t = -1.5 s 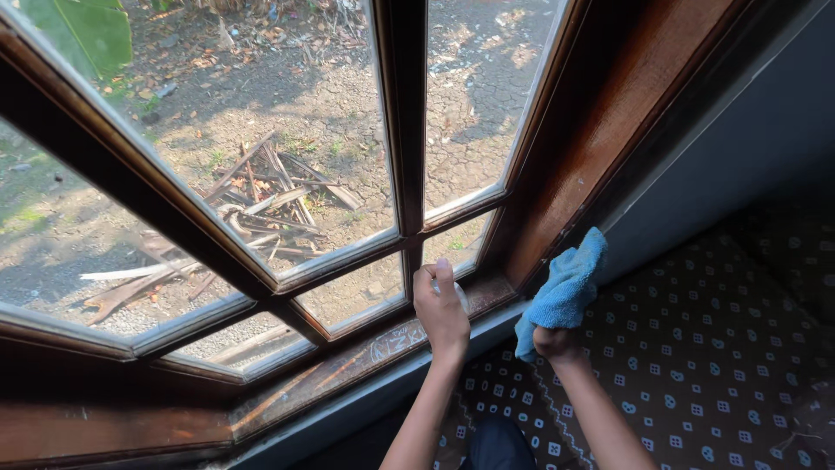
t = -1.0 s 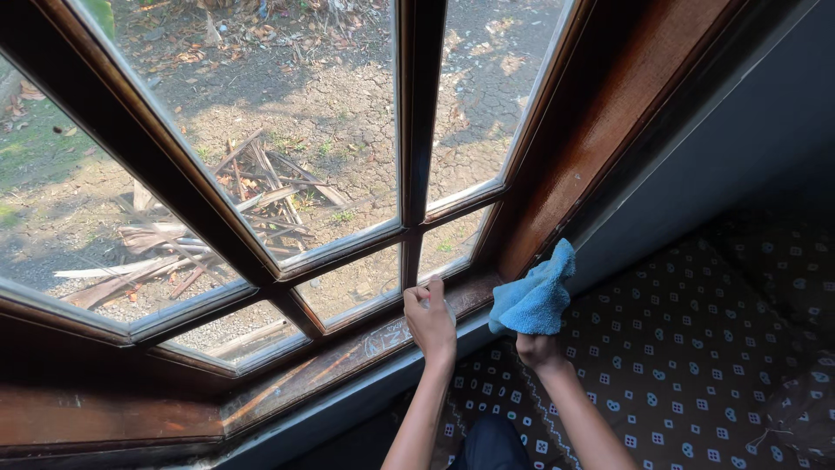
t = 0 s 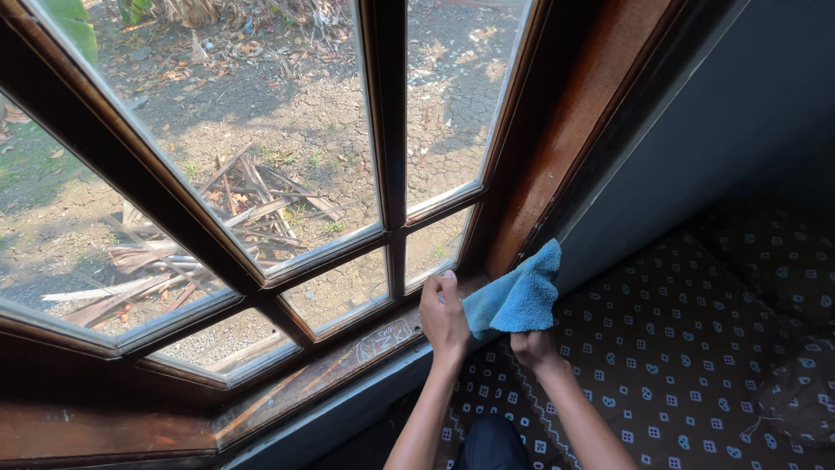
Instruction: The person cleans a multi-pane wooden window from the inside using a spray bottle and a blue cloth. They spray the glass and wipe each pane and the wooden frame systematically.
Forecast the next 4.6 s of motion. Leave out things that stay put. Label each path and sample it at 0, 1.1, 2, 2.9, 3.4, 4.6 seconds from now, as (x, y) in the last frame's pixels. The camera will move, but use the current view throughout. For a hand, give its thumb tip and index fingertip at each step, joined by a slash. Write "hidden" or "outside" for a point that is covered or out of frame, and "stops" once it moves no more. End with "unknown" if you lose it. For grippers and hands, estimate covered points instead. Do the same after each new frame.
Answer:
blue cleaning cloth: (517, 298) (534, 293) (490, 222) (472, 248) (467, 255) (465, 247)
small clear spray bottle with red top: (447, 295) (480, 285) (455, 297) (430, 290) (434, 291) (431, 308)
left hand: (448, 272)/(453, 293) (479, 252)/(477, 281) (451, 267)/(450, 292) (426, 260)/(428, 278) (431, 263)/(434, 276) (417, 278)/(435, 303)
right hand: (513, 314)/(516, 280) (520, 309)/(528, 274) (470, 239)/(472, 214) (450, 254)/(453, 241) (447, 264)/(452, 248) (443, 258)/(451, 243)

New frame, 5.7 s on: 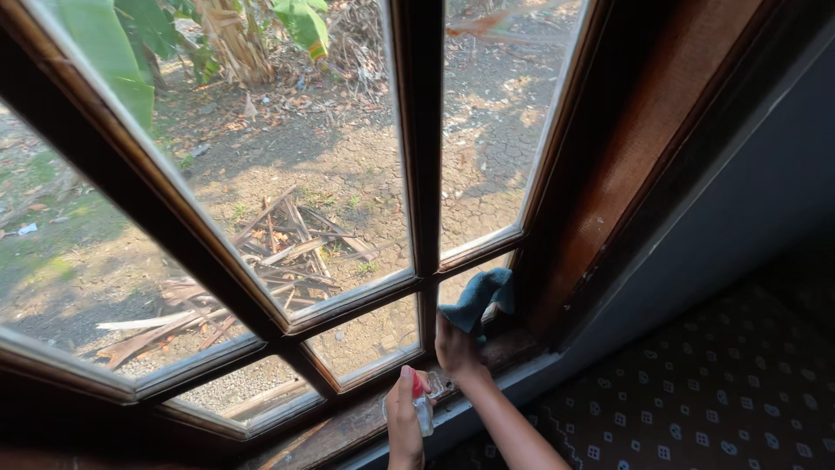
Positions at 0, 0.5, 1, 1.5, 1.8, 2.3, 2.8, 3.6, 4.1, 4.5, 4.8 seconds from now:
blue cleaning cloth: (479, 300) (447, 347) (508, 267) (436, 307) (490, 268) (480, 286) (429, 373) (557, 386) (543, 377) (490, 332) (468, 340)
small clear spray bottle with red top: (423, 403) (415, 403) (427, 402) (397, 422) (391, 422) (401, 428) (393, 430) (472, 408) (491, 404) (443, 409) (415, 419)
left hand: (402, 366)/(426, 392) (398, 368)/(421, 392) (409, 365)/(429, 391) (375, 387)/(399, 404) (369, 389)/(394, 406) (380, 394)/(404, 411) (374, 393)/(397, 414) (462, 383)/(470, 409) (484, 382)/(488, 413) (433, 385)/(440, 412) (403, 396)/(415, 418)
right hand: (442, 325)/(441, 305) (423, 365)/(433, 344) (484, 272)/(505, 254) (410, 325)/(426, 293) (448, 286)/(476, 260) (448, 287)/(469, 260) (413, 392)/(434, 355) (536, 397)/(529, 386) (519, 397)/(519, 381) (469, 328)/(469, 321) (448, 334)/(445, 331)

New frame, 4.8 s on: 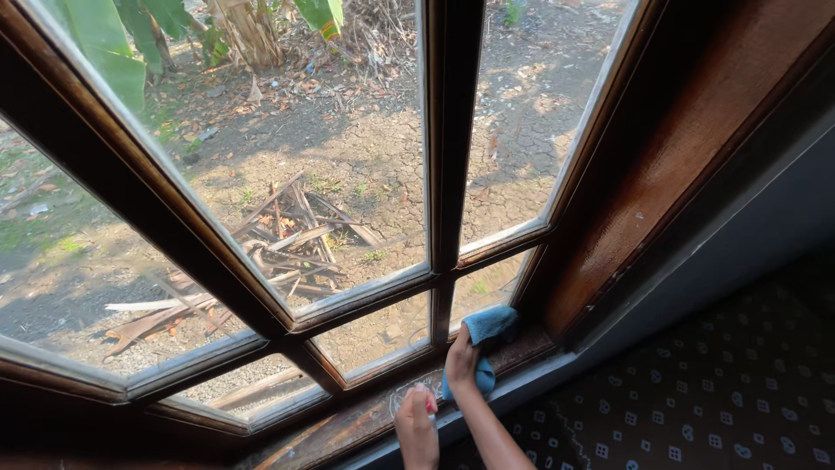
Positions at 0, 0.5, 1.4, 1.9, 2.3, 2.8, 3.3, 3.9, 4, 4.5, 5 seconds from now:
blue cleaning cloth: (485, 332) (462, 340) (495, 289) (436, 337) (444, 301) (419, 355) (433, 395) (470, 402) (470, 407) (449, 352) (372, 390)
small clear spray bottle with red top: (431, 413) (411, 418) (407, 411) (399, 420) (395, 419) (380, 432) (375, 443) (407, 457) (398, 462) outside outside
left hand: (418, 388)/(430, 411) (391, 389)/(410, 408) (388, 381)/(409, 401) (381, 390)/(401, 410) (376, 390)/(394, 410) (362, 405)/(382, 424) (355, 420)/(368, 447) (392, 438)/(399, 466) (383, 437)/(392, 469) (346, 455)/outside (278, 469)/outside
right hand: (464, 324)/(461, 321) (456, 346)/(448, 332) (464, 295)/(454, 294) (417, 365)/(420, 341) (415, 322)/(423, 297) (393, 374)/(422, 349) (450, 397)/(456, 369) (487, 400)/(496, 366) (485, 401)/(494, 367) (426, 353)/(460, 336) (334, 390)/(365, 371)

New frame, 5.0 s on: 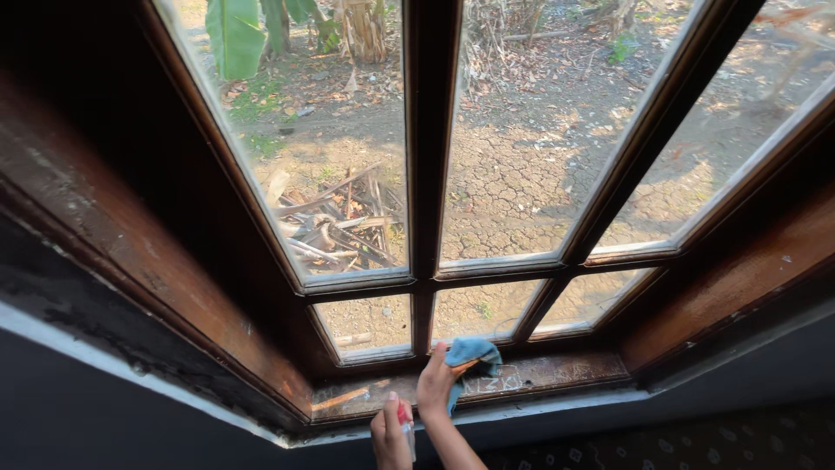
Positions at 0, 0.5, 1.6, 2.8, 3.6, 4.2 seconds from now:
blue cleaning cloth: (471, 356) (470, 366) (453, 394) (498, 397) (433, 315) (431, 331)
small clear spray bottle with red top: (407, 428) (407, 420) (394, 432) (441, 421) (411, 410) (397, 409)
left hand: (389, 395)/(408, 420) (388, 386)/(407, 413) (371, 404)/(388, 429) (424, 391)/(433, 416) (394, 378)/(407, 401) (377, 381)/(395, 403)
right hand: (442, 345)/(464, 340) (474, 352)/(492, 349) (459, 409)/(468, 379) (508, 403)/(516, 377) (401, 347)/(412, 320) (399, 367)/(409, 340)

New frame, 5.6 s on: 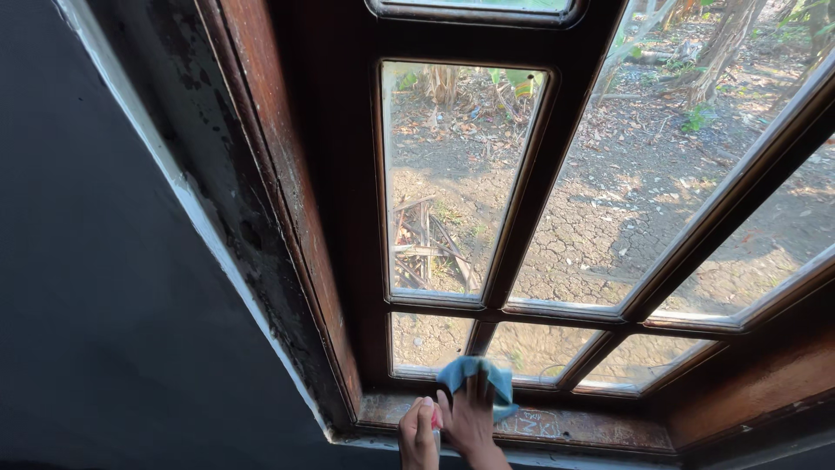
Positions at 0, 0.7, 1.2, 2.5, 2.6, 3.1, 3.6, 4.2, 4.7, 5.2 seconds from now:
blue cleaning cloth: (475, 377) (470, 380) (459, 374) (436, 348) (420, 348) (531, 386) (527, 396) (525, 339) (418, 302) (465, 318)
small clear spray bottle with red top: (436, 431) (441, 424) (414, 419) (371, 445) (371, 446) (431, 435) (459, 425) (407, 408) (387, 409) (398, 408)
left hand: (424, 399)/(434, 423) (430, 392)/(440, 415) (398, 388)/(412, 410) (350, 409)/(371, 437) (349, 411)/(371, 439) (413, 401)/(423, 430) (449, 387)/(457, 421) (386, 384)/(399, 406) (361, 373)/(386, 400) (378, 371)/(397, 401)
right hand: (439, 396)/(456, 378) (446, 406)/(462, 390) (421, 397)/(435, 377) (390, 369)/(410, 346) (380, 377)/(398, 341) (485, 414)/(518, 379) (500, 413)/(542, 379) (477, 374)/(508, 333) (402, 343)/(385, 309) (442, 364)/(452, 312)

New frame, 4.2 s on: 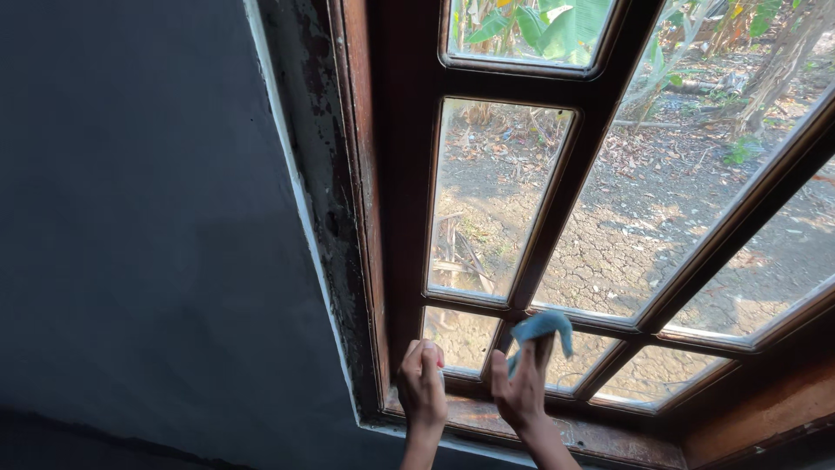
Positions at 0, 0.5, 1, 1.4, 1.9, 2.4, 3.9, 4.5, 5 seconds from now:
blue cleaning cloth: (541, 330) (452, 292) (491, 308) (449, 286) (485, 345) (440, 343) (429, 365) (425, 328) (446, 404)
small clear spray bottle with red top: (440, 371) (425, 368) (434, 369) (434, 369) (426, 380) (407, 390) (413, 398) (396, 395) (397, 378)
left hand: (425, 349)/(433, 370) (408, 336)/(424, 362) (420, 337)/(433, 365) (421, 337)/(431, 364) (411, 347)/(426, 373) (395, 360)/(408, 381) (404, 370)/(411, 394) (380, 366)/(397, 386) (379, 351)/(395, 374)
right hand: (498, 356)/(527, 324) (436, 325)/(424, 295) (468, 345)/(480, 302) (417, 324)/(421, 286) (482, 374)/(478, 327) (418, 370)/(423, 336) (410, 396)/(409, 358) (409, 359)/(409, 320) (444, 441)/(449, 397)

